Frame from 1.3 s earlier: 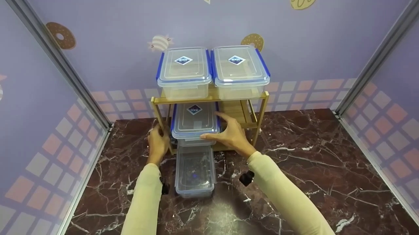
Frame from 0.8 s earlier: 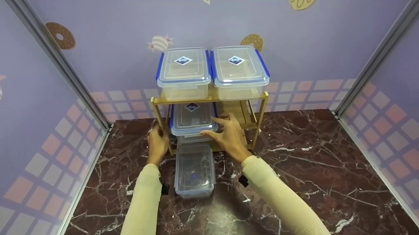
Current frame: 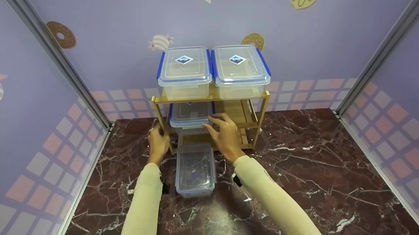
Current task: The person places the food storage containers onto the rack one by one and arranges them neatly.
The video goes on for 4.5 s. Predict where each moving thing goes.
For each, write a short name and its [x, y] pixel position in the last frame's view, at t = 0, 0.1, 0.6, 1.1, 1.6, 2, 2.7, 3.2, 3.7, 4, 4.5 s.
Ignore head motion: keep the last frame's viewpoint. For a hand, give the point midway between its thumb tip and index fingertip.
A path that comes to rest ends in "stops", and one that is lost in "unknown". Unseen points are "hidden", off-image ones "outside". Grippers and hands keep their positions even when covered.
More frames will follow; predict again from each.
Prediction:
clear container with round blue vent: [195, 170] [195, 170] [195, 170] [195, 170] [195, 170] [195, 170] [195, 170] [196, 170] [200, 171] [209, 168] [227, 167]
right hand: [203, 118] [204, 118] [213, 125] [220, 142] [217, 157] [211, 161] [205, 162] [205, 163] [210, 163] [219, 161] [238, 161]

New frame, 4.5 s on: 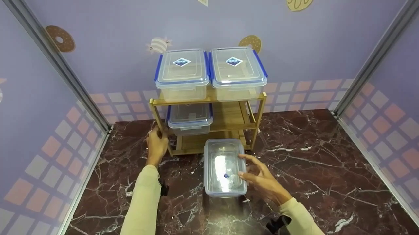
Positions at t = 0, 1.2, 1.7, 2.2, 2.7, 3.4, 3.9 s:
clear container with round blue vent: [225, 168] [238, 145] [238, 136] [238, 134] [237, 131] [236, 126] [235, 121]
right hand: [237, 162] [252, 141] [251, 133] [249, 133] [249, 129] [245, 130] [245, 123]

